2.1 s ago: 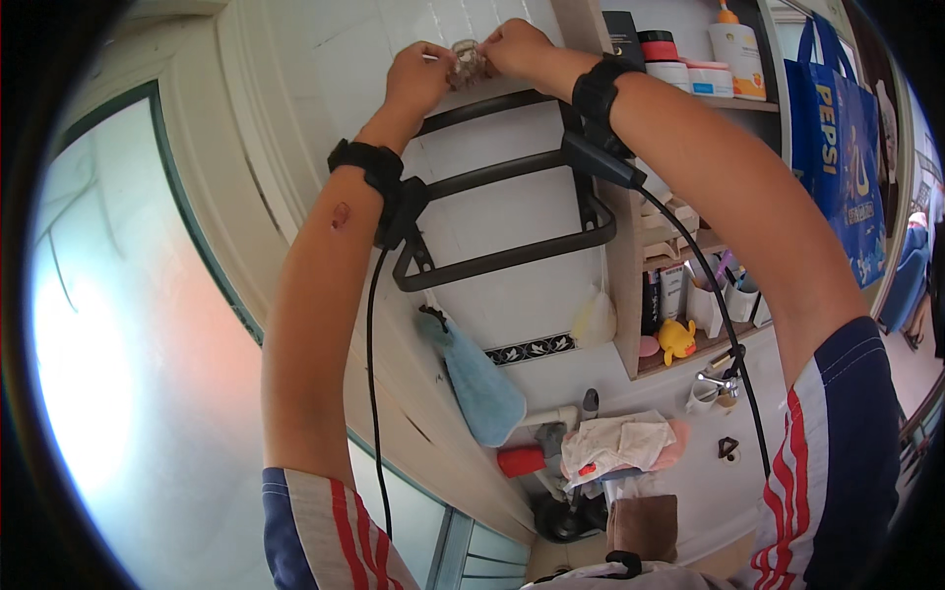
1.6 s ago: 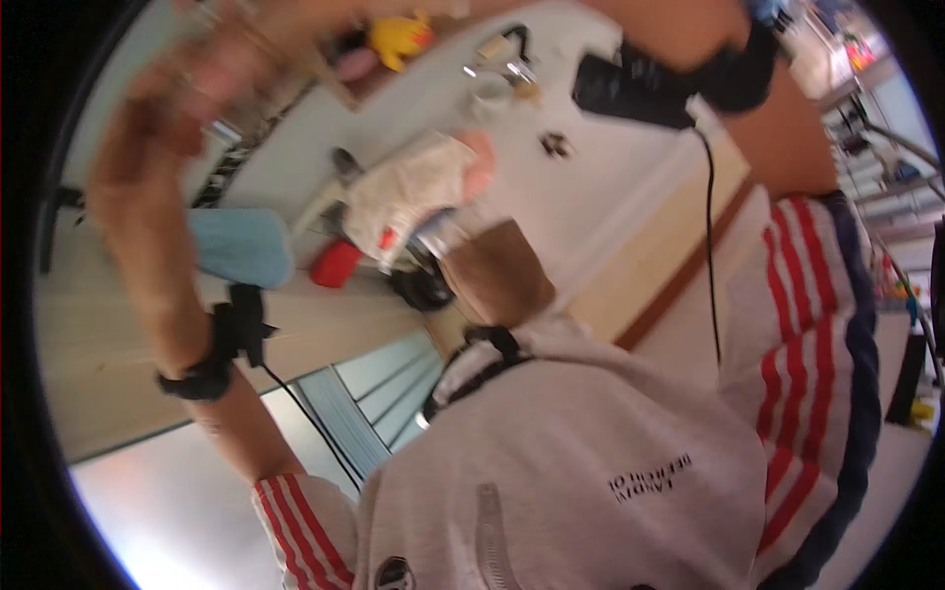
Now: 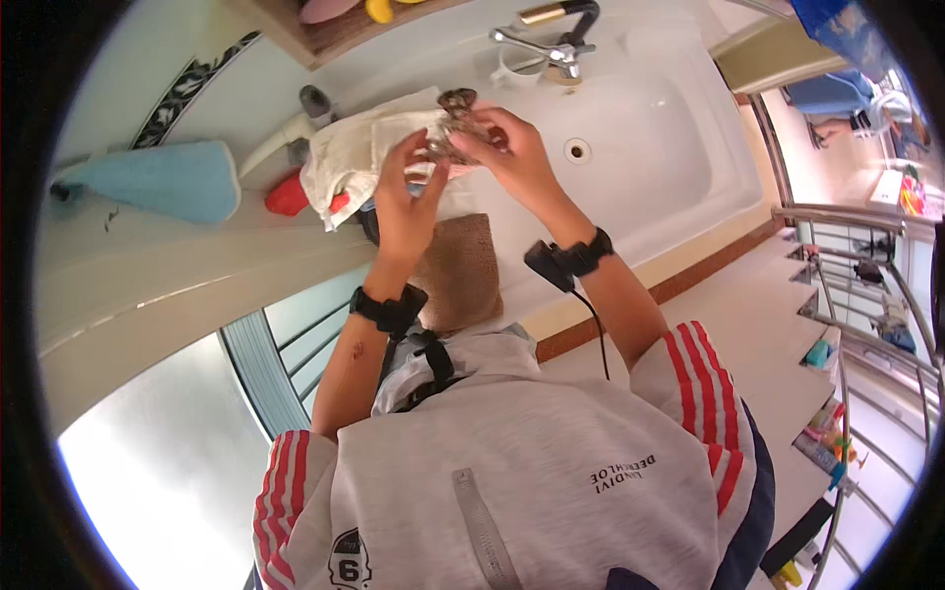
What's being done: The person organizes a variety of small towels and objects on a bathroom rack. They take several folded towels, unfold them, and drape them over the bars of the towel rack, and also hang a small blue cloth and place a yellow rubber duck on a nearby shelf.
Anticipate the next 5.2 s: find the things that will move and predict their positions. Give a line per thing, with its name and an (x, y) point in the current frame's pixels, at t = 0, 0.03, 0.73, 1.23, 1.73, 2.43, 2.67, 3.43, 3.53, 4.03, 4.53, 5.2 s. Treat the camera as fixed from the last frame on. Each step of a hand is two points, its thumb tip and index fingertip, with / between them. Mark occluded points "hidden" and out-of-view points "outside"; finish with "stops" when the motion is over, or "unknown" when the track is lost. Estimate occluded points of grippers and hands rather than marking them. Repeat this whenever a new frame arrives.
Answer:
brown patterned hair clip: (455, 125) (442, 120) (394, 86) stops
blue hand towel: (160, 180) (160, 180) (160, 180) (160, 180) (123, 167) (312, 259) (357, 243) (360, 142) stops
mesh soap pouch: (213, 3) (213, 3) (213, 3) (213, 3) (213, 3) (213, 3) (213, 3) (213, 3) (213, 3) outside hidden (379, 258)
left hand: (447, 163)/(431, 137) (433, 155)/(417, 128) (387, 157)/(354, 125) (190, 203)/(150, 208) (170, 225)/(112, 234) (307, 288)/(307, 267) (335, 274)/(325, 251) (236, 39)/(204, 24) (224, 4)/outside unknown
right hand: (457, 137)/(466, 121) (439, 133)/(450, 116) (409, 135)/(414, 110) (189, 195)/(174, 159) unknown

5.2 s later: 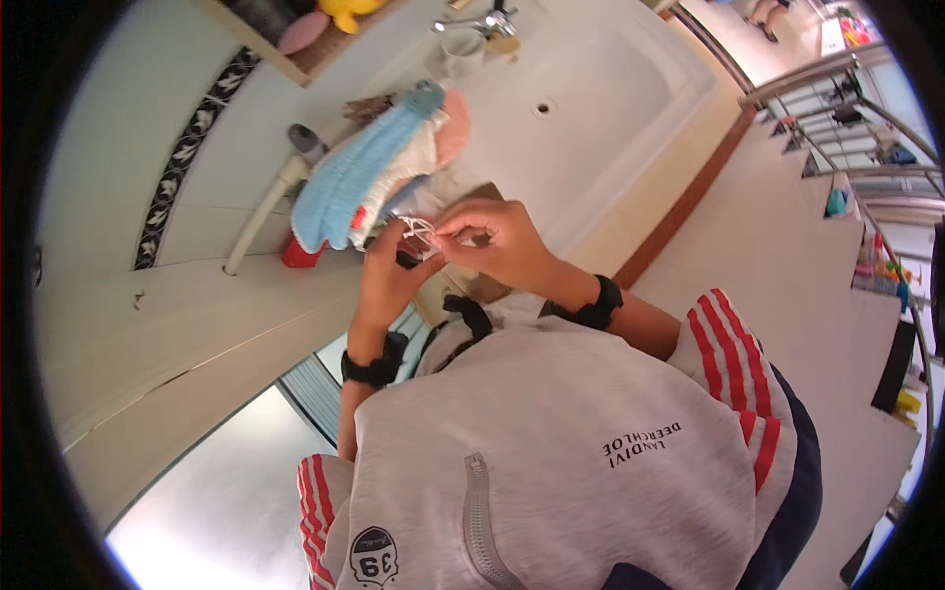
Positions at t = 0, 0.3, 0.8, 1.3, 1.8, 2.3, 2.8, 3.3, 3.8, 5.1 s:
mesh soap pouch: (419, 240) (557, 234) (579, 228) (581, 227) (568, 213) (529, 158) (565, 34) (544, 20) (534, 14) (534, 14)
left hand: (438, 250)/(430, 238) (541, 227)/(541, 216) (570, 237)/(566, 207) (570, 248)/(557, 203) (566, 236)/(547, 196) (533, 175)/(508, 159) (546, 70)/(537, 59) (524, 36)/(521, 8) (541, 112)/(536, 84) (416, 230)/(406, 239)
right hand: (443, 246)/(440, 232) (553, 198)/(547, 196) (599, 195)/(592, 197) (614, 202)/(607, 203) (596, 176)/(587, 173) (530, 127)/(527, 123) (591, 36)/(588, 27) (560, 52)/(562, 34) (542, 51)/(531, 32) (409, 110)/(393, 88)

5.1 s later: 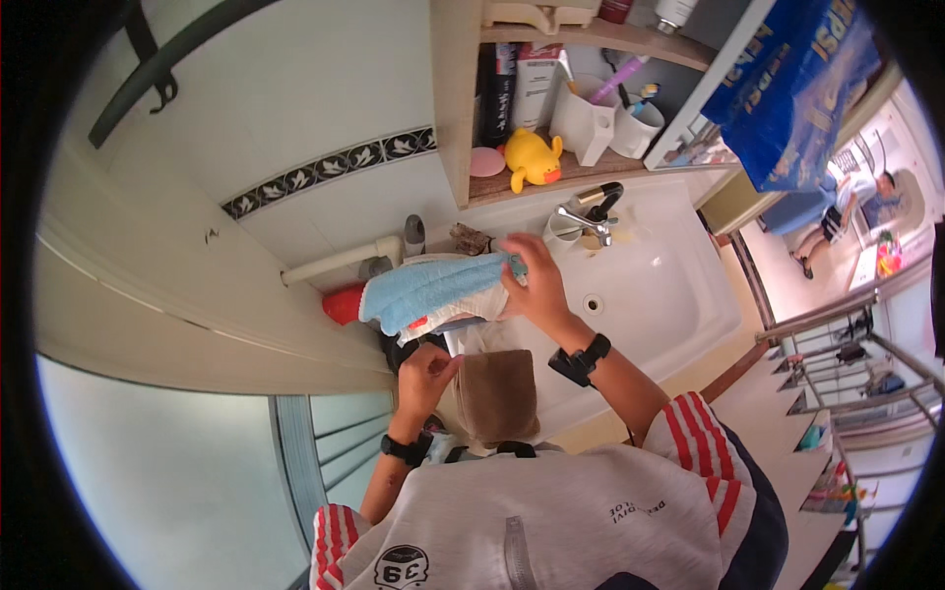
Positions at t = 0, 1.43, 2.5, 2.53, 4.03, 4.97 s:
pink oval scrubber: (486, 162) (487, 158) (580, 391) (582, 395) (588, 400) (588, 400)
yellow rubber duck: (533, 158) (533, 158) (533, 158) (533, 158) (536, 160) (601, 362)
left hand: (457, 358)/(445, 360) (507, 214)/(498, 167) (577, 399)/(583, 387) (579, 401)/(585, 391) (519, 196)/(508, 159) (576, 361)/(576, 352)
right hand: (506, 267)/(505, 244) (531, 195)/(562, 156) (577, 395)/(580, 394) (579, 398)/(582, 398) (535, 194)/(552, 151) (599, 376)/(607, 348)

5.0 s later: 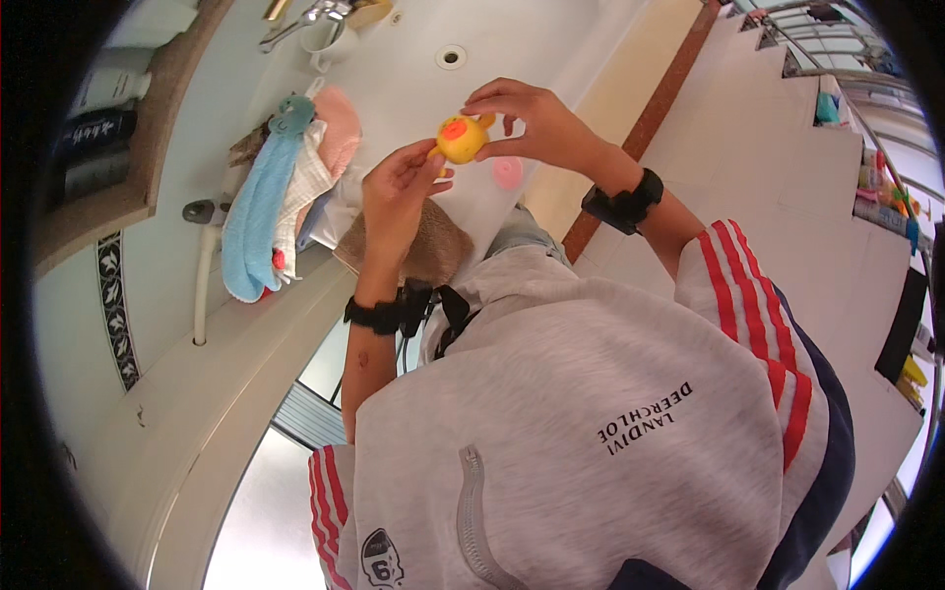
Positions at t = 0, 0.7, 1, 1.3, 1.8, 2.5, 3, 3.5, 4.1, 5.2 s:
blue hand towel: (263, 199) (263, 199) (263, 199) (263, 199) (263, 199) (263, 199) (263, 199) (263, 199) (264, 209) (256, 365)
yellow rubber duck: (462, 139) (519, 125) (536, 117) (533, 126) stops
left hand: (436, 158)/(436, 141) (504, 118)/(500, 109) (522, 124)/(512, 94) (507, 123)/(502, 99) (529, 135)/(514, 115) (540, 145)/(518, 110) (512, 146)/(466, 99) (253, 222)/(243, 219) (276, 253)/(250, 252) (212, 386)/(202, 366)
right hand: (479, 154)/(461, 115) (527, 118)/(533, 111) (539, 132)/(533, 92) (538, 145)/(526, 112) (543, 147)/(529, 110) (545, 151)/(530, 91) (517, 136)/(502, 85) (294, 193)/(287, 195) (305, 164)/(275, 143) (264, 368)/(239, 383)

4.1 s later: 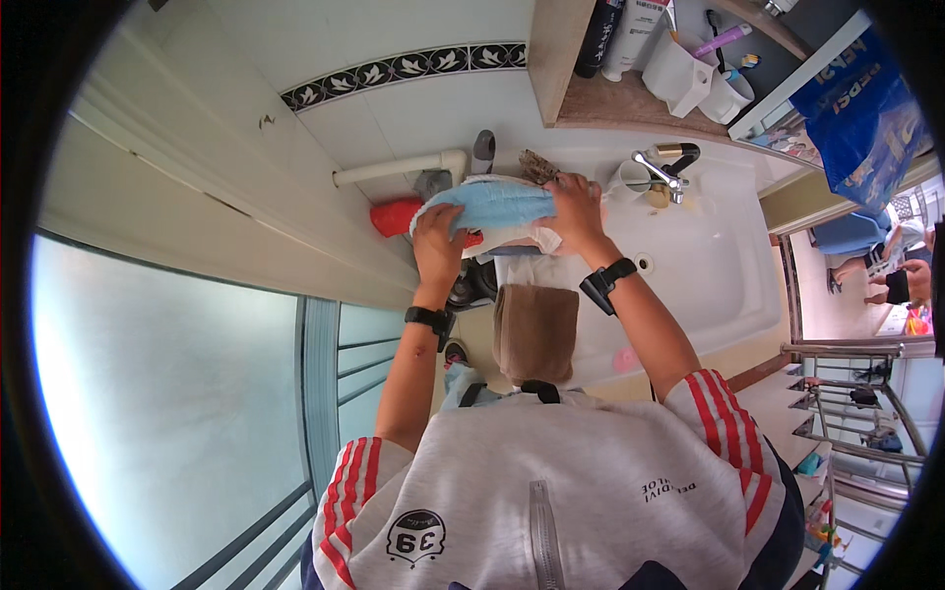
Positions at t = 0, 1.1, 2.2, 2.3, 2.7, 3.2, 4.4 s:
blue hand towel: (495, 204) (446, 269) (321, 75) (320, 75) (334, 112) (319, 119) (319, 119)
stained white cloth: (509, 236) (509, 236) (509, 236) (509, 236) (509, 236) (509, 236) (402, 264)
left hand: (465, 232)/(456, 207) (391, 224)/(402, 206) outside (237, 2)/(253, 1) (254, 12)/(244, 14) (416, 212)/(400, 184) (325, 238)/(331, 226)
right hand: (542, 220)/(547, 187) (435, 278)/(421, 257) outside outside outside (483, 163)/(479, 136) (469, 267)/(485, 258)

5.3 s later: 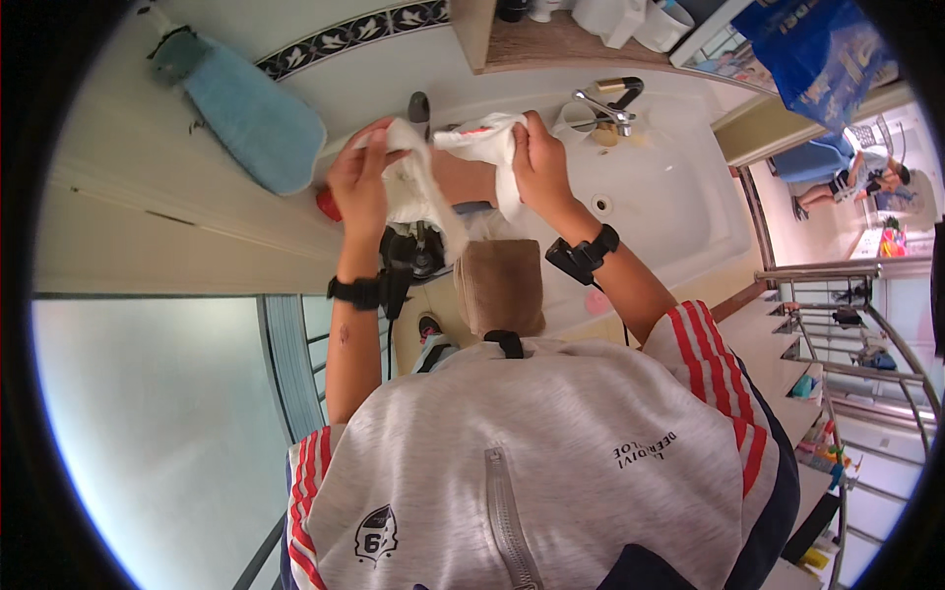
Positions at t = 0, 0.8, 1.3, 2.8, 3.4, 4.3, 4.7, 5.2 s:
stained white cloth: (418, 189) (400, 203) (400, 203) (400, 203) (400, 203) (400, 203) (444, 194) (443, 197)
white towel with elephant and strawberry print: (490, 150) (439, 191) (412, 201) (311, 214) (283, 99) (254, 83) stops
left hand: (373, 137)/(385, 128) (426, 197)/(416, 183) (337, 197)/(347, 190) (265, 142)/(268, 150) (180, 17)/(195, 12) (188, 30)/(155, 24) (421, 223)/(409, 200) (380, 214)/(380, 209)
right hand: (513, 126)/(516, 126) (465, 175)/(455, 167) (450, 181)/(445, 189) (274, 166)/(279, 148) (199, 5)/(197, 22) (228, 2)/outside (451, 185)/(442, 166) (478, 161)/(480, 152)

